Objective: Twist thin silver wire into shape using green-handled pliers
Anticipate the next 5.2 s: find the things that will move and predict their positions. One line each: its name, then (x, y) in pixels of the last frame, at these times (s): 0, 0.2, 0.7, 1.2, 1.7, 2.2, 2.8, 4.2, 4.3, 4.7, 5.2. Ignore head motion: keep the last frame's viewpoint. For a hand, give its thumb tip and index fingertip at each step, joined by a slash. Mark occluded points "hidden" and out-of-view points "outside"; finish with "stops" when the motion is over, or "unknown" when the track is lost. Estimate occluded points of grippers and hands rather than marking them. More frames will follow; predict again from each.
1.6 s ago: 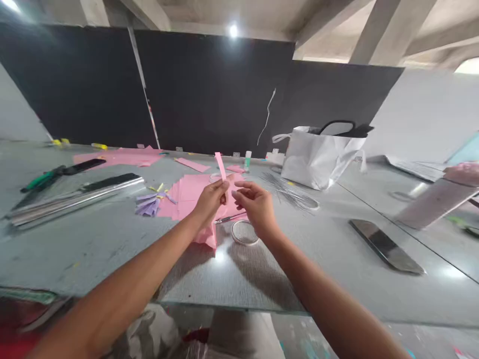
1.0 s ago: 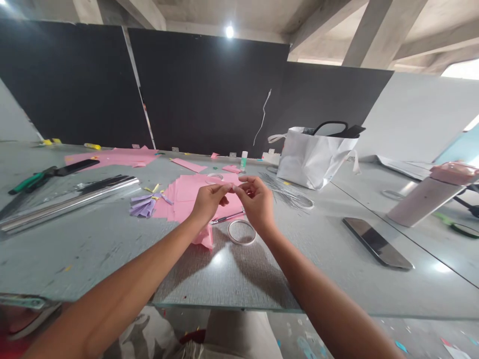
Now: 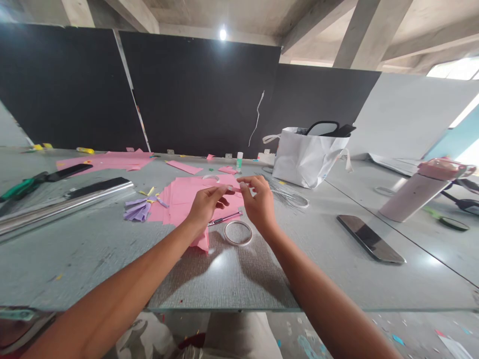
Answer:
narrow pink paper strip: (233, 188) (233, 190) (224, 188) (228, 187) (227, 188) (227, 187) (236, 193) (244, 198) (244, 197) (220, 189) (215, 183)
left hand: (229, 186)/(234, 192) (230, 187)/(233, 192) (228, 185)/(225, 194) (228, 185)/(229, 191) (227, 188)/(230, 191) (228, 186)/(228, 195) (229, 187)/(230, 195) (232, 190)/(236, 199) (231, 191)/(235, 199) (220, 183)/(222, 192) (219, 184)/(221, 189)
right hand: (242, 184)/(236, 184) (229, 187)/(232, 193) (237, 186)/(231, 182) (231, 187)/(226, 190) (231, 190)/(226, 192) (231, 190)/(226, 192) (250, 192)/(245, 193) unknown

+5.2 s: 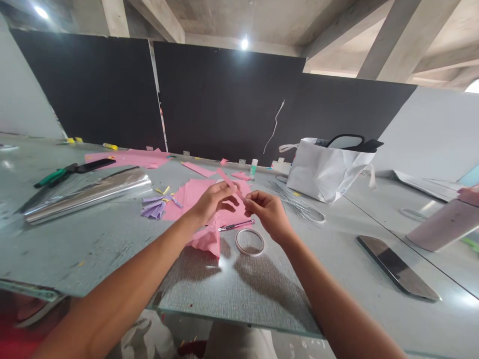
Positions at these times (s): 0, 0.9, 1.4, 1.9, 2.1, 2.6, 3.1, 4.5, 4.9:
narrow pink paper strip: (233, 187) (229, 215) (230, 205) (229, 201) (229, 201) (228, 203) (228, 204) (229, 206) (231, 207)
pleated pink paper wrap: (207, 240) (210, 245) (213, 231) (218, 229) stops
left hand: (237, 189)/(237, 194) (218, 230)/(212, 217) (225, 210)/(218, 204) (231, 207)/(228, 200) (230, 207)/(227, 204) (232, 208)/(227, 204) (232, 207)/(227, 204) (234, 212)/(230, 205) (234, 212)/(229, 204)
right hand: (242, 199)/(245, 204) (238, 214)/(233, 214) (236, 206)/(235, 206) (240, 199)/(236, 199) (240, 200)/(236, 199) (240, 204)/(234, 202) (237, 203)/(232, 210) (233, 208)/(233, 211) (237, 206)/(233, 209)

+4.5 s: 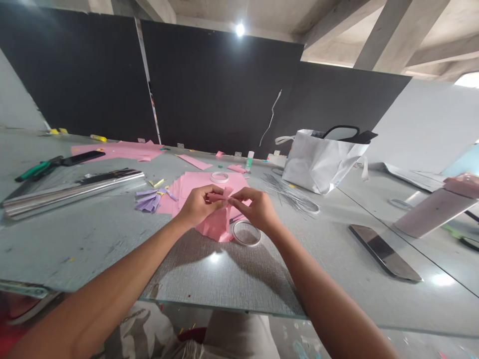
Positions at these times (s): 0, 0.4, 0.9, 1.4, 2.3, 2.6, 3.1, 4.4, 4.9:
narrow pink paper strip: hidden hidden hidden (223, 228) (217, 235) (224, 241) (233, 247) (219, 244) (219, 244)
pleated pink paper wrap: (216, 221) (217, 221) (217, 220) (189, 210) (188, 218) (189, 219) (172, 223) stops
thin white tape roll: (247, 233) (247, 233) (247, 233) (247, 233) hidden hidden (247, 233) (236, 194) (237, 191)
left hand: (230, 204)/(226, 197) (231, 204)/(225, 196) (227, 197)/(221, 189) (200, 191)/(196, 183) (203, 186)/(208, 185) (208, 189)/(212, 188) (237, 252)/(232, 249) (225, 193)/(230, 198) (229, 205)/(232, 208)
right hand: (229, 200)/(229, 203) (233, 198)/(230, 201) (245, 188)/(239, 190) (228, 223)/(230, 222) (226, 248)/(231, 246) (238, 235)/(233, 238) (254, 243)/(255, 246) (240, 197)/(235, 186) (240, 196)/(242, 175)

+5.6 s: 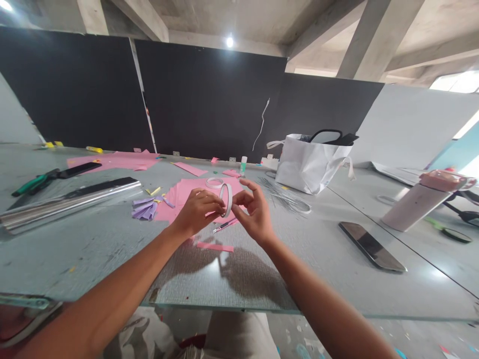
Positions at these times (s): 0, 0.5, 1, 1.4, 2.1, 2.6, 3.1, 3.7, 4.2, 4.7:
narrow pink paper strip: (215, 246) (215, 246) (215, 246) (215, 246) (226, 251) (222, 209) (225, 218) (219, 185) (245, 251) (239, 265)
thin white tape roll: (226, 199) (227, 207) (213, 202) (213, 194) (216, 215) stops
left hand: (224, 210)/(223, 213) (230, 216)/(227, 218) (227, 209)/(218, 217) (225, 204)/(219, 214) (230, 253)/(222, 251) (227, 206)/(220, 214) (222, 209)/(228, 210) (220, 198)/(215, 198) (240, 262)/(240, 263) (227, 275)/(231, 272)
right hand: (233, 206)/(238, 181) (226, 207)/(230, 199) (231, 203)/(228, 202) (249, 186)/(248, 192) (236, 224)/(226, 210) (233, 213)/(228, 192) (226, 216)/(226, 194) (231, 205)/(226, 204) (240, 228)/(242, 212) (243, 246)/(246, 237)

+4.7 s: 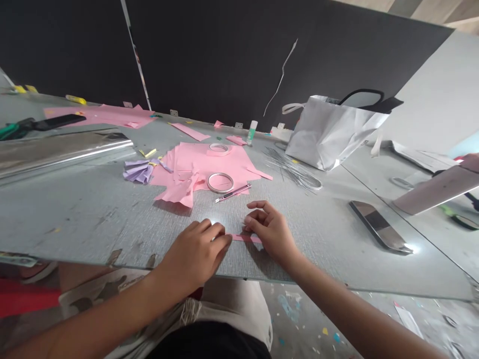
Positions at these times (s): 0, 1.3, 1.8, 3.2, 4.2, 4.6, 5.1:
narrow pink paper strip: (242, 238) (227, 236) (228, 236) (240, 189) (248, 169) (248, 172) (248, 174)
left hand: (226, 245)/(230, 242) (220, 250)/(232, 242) (218, 250)/(231, 239) (240, 197)/(236, 200) (251, 171)/(248, 173) (250, 175)/(249, 177) (244, 175)/(249, 179)
right hand: (246, 218)/(249, 209) (240, 232)/(230, 220) (233, 229)/(228, 222) (244, 198)/(244, 202) (252, 169)/(244, 170) (251, 174)/(245, 175) (252, 177)/(244, 180)

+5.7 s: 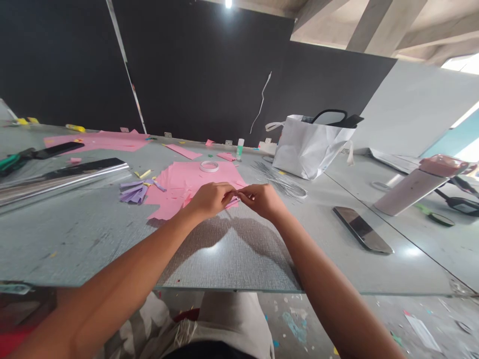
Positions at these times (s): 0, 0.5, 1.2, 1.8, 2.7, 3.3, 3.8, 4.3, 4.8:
narrow pink paper strip: (236, 193) (237, 196) (236, 195) (237, 197) (237, 197) (237, 197) (236, 197) (239, 183) (237, 184)
right hand: (238, 194)/(235, 198) (241, 197)/(237, 203) (238, 197)/(237, 204) (238, 198)/(238, 205) (239, 199)/(238, 206) (240, 200)/(239, 206) (241, 199)/(238, 205) (243, 185)/(237, 187) (241, 186)/(234, 187)

